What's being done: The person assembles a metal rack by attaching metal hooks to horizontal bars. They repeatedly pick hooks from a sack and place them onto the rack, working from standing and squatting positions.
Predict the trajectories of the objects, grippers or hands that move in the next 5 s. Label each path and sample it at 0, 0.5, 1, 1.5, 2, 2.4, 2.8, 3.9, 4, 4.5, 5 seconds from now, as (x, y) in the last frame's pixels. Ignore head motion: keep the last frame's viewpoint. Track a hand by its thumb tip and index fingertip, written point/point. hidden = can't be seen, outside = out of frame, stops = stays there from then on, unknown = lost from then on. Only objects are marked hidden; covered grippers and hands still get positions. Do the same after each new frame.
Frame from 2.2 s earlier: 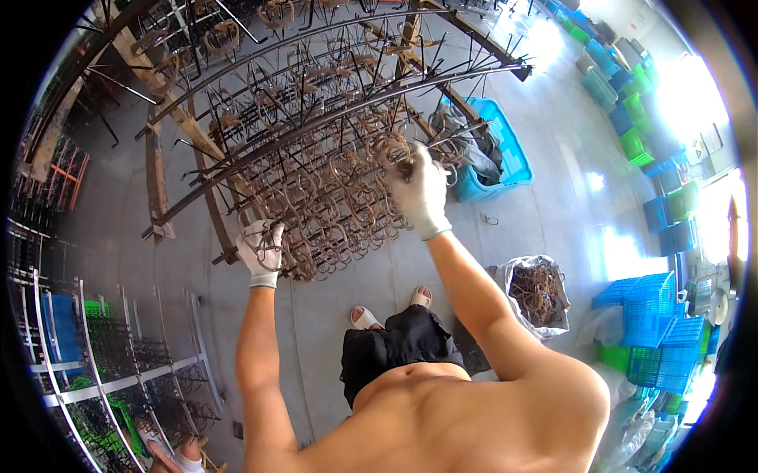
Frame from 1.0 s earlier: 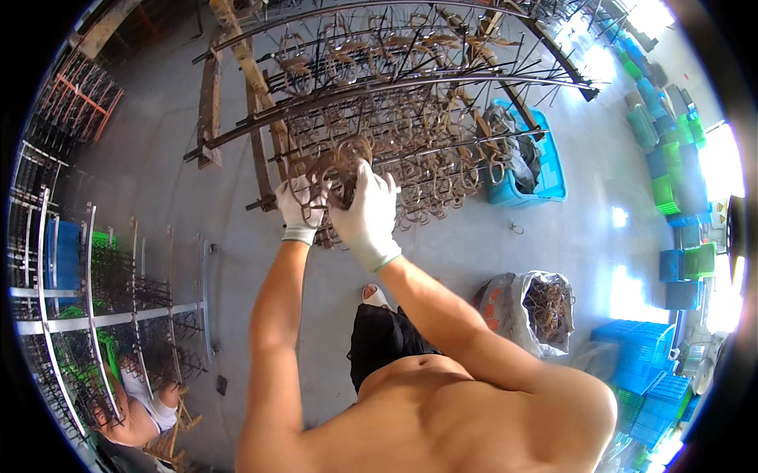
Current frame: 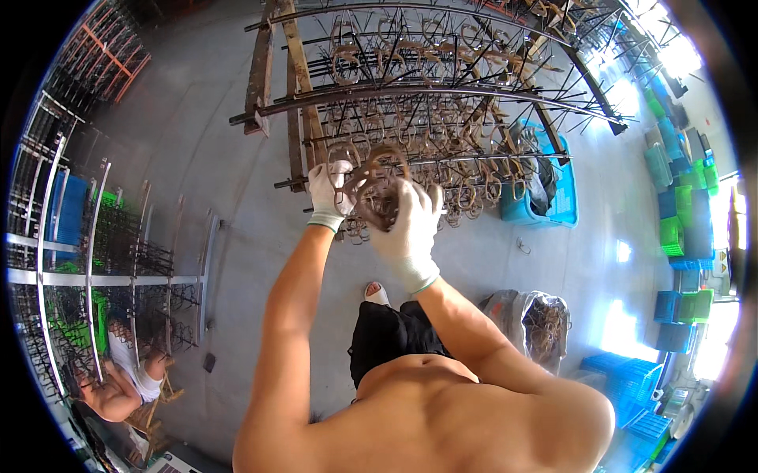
bunch of brown eyeglass frames: (379, 187) (327, 183) (449, 283) (543, 335) hidden hidden hidden hidden hidden hidden hidden
bunch of brown eyeglass frames: hidden hidden hidden hidden (555, 148) (553, 151) (545, 147) (490, 154) (522, 161) (501, 173) (425, 165)
left hand: (358, 178)/(348, 170) (356, 180)/(356, 177) (350, 159)/(328, 154) (274, 137)/(261, 138) (304, 173)/(302, 165) (357, 177)/(354, 171) (351, 172)/(345, 171) (361, 174)/(356, 172) (360, 175)/(355, 172) (358, 176)/(354, 171) (365, 170)/(364, 167)
right hand: (375, 214)/(400, 180) (332, 215)/(340, 172) (452, 304)/(462, 280) (540, 333)/(546, 343) (533, 174)/(566, 162) (554, 162)/(569, 149) (545, 161)/(559, 148) (489, 169)/(517, 154) (508, 164)/(531, 155) (475, 180)/(507, 167) (411, 186)/(441, 157)

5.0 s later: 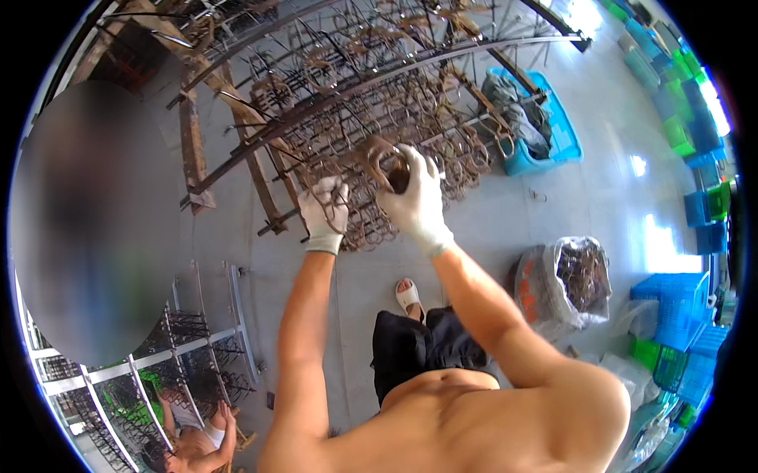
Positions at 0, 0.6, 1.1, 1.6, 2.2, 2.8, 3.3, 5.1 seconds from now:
bunch of brown eyeglass frames: (386, 166) (320, 204) (340, 188) (314, 207) (524, 267) (586, 272) hidden hidden
bunch of brown eyeglass frames: hidden hidden hidden hidden hidden hidden (486, 129) (450, 166)
left hand: (337, 187)/(335, 184) (330, 192)/(342, 186) (346, 188)/(345, 179) (338, 185)/(331, 176) (303, 202)/(280, 196) (309, 241)/(287, 222) (333, 226)/(318, 218) (349, 200)/(337, 196)
right hand: (379, 191)/(399, 151) (334, 227)/(358, 175) (345, 215)/(372, 163) (321, 240)/(319, 187) (525, 269)/(530, 249) (568, 283)/(577, 275) (487, 140)/(493, 125) (448, 176)/(460, 157)

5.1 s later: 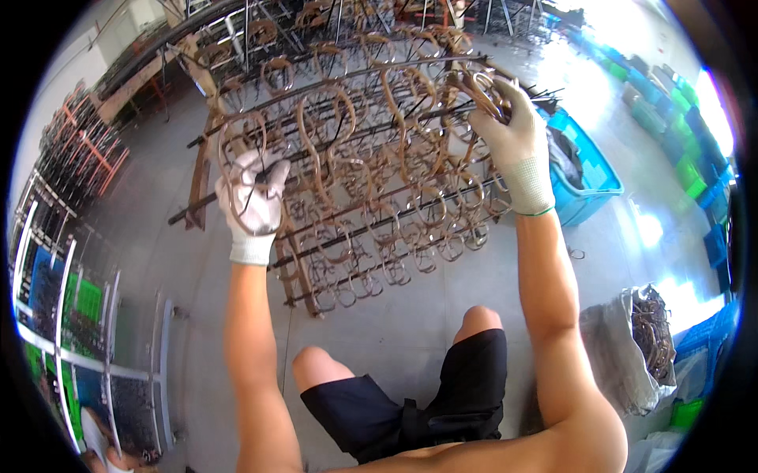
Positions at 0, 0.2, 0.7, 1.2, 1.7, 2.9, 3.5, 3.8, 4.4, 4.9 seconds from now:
bunch of brown eyeglass frames: (483, 97) (469, 96) (429, 107) (464, 96) (423, 95) (262, 155) (612, 248) (677, 330) hidden hidden
bunch of brown eyeglass frames: hidden hidden hidden hidden hidden hidden hidden hidden (545, 127) (524, 63)
left hand: (291, 164)/(271, 153) (295, 161)/(275, 150) (291, 163)/(272, 155) (297, 162)/(275, 152) (301, 157)/(282, 151) (246, 158)/(257, 141) (251, 147)/(234, 144) (238, 145)/(212, 142) (247, 146)/(231, 160) (227, 172)/(227, 143)
right hand: (480, 115)/(498, 85) (472, 116)/(491, 85) (439, 128)/(471, 85) (429, 134)/(463, 89) (385, 147)/(425, 93) (263, 214)/(280, 145) (598, 266)/(622, 235) (670, 325)/(684, 329) (553, 167)/(579, 140) (530, 82)/(537, 65)

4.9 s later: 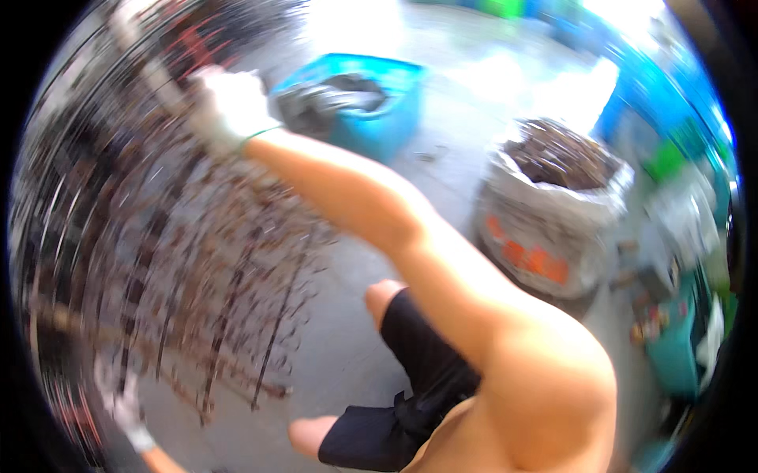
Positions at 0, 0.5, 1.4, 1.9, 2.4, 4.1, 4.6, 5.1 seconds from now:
bunch of brown eyeglass frames: (199, 92) (172, 139) (121, 255) (106, 333) (102, 346) (597, 174) hidden hidden
left hand: (122, 368)/(106, 349) (126, 366)/(113, 360) (137, 347)/(124, 351) stops
right hand: (214, 101)/(213, 78) (178, 152)/(185, 113) (139, 268)/(128, 231) (129, 357)/(110, 319) (121, 374)/(108, 341) (607, 187)/(612, 187) (537, 117)/(535, 116) (502, 158)/(506, 156)

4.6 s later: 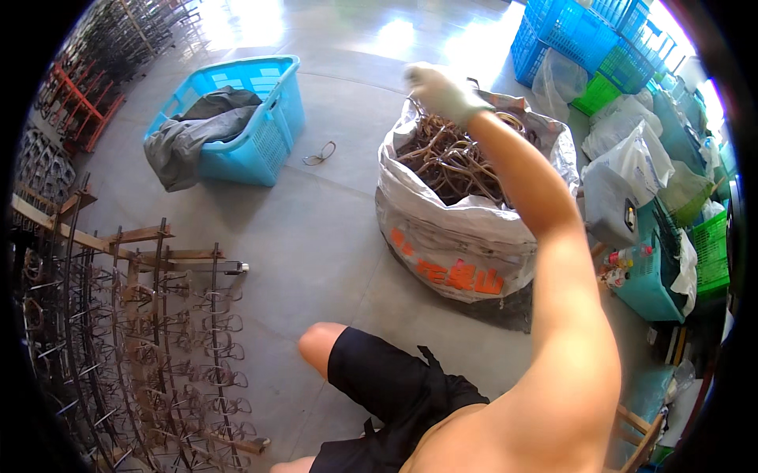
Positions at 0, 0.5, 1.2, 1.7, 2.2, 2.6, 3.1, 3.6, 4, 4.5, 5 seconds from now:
bunch of brown eyeglass frames: hidden hidden hidden hidden (145, 269) (142, 285) (142, 338) (159, 399) (151, 408) (161, 432) outside
white woven sack with orange print: (474, 195) (458, 185) (463, 207) (443, 238) stops
right hand: (427, 91)/(425, 89) (396, 144)/(401, 138) (393, 157)/(395, 156) (352, 167)/(351, 147) (152, 280)/(137, 256) (148, 289)/(138, 265) (155, 350)/(138, 323) (165, 402)/(146, 382) (173, 421)/(158, 412) (180, 436)/(168, 431) outside/(183, 471)

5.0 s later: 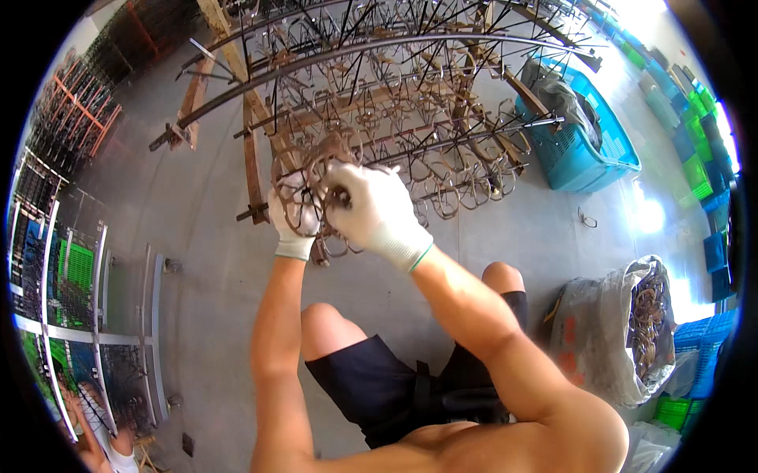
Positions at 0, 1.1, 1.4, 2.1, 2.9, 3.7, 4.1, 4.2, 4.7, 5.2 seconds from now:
bunch of brown eyeglass frames: (332, 171) (662, 263) (656, 318) hidden hidden hidden hidden hidden hidden hidden
bunch of brown eyeglass frames: hidden hidden hidden (547, 117) (504, 122) (427, 143) (412, 148) (354, 166) (305, 183) (393, 192)
left hand: (312, 186)/(310, 177) (265, 199)/(246, 194) (284, 193)/(273, 188) (292, 194)/(296, 172) (326, 183)/(314, 178) (330, 184)/(323, 177) (327, 184)/(323, 180) (326, 182)/(322, 181) (316, 178)/(327, 172) (311, 179)/(314, 170)
right hand: (346, 200)/(339, 175) (640, 275)/(652, 264) (654, 328)/(666, 320) (541, 126)/(560, 116) (500, 134)/(524, 116) (424, 166)/(455, 130) (409, 167)/(438, 134) (363, 186)/(388, 142) (313, 217)/(335, 160) (390, 240)/(391, 193)

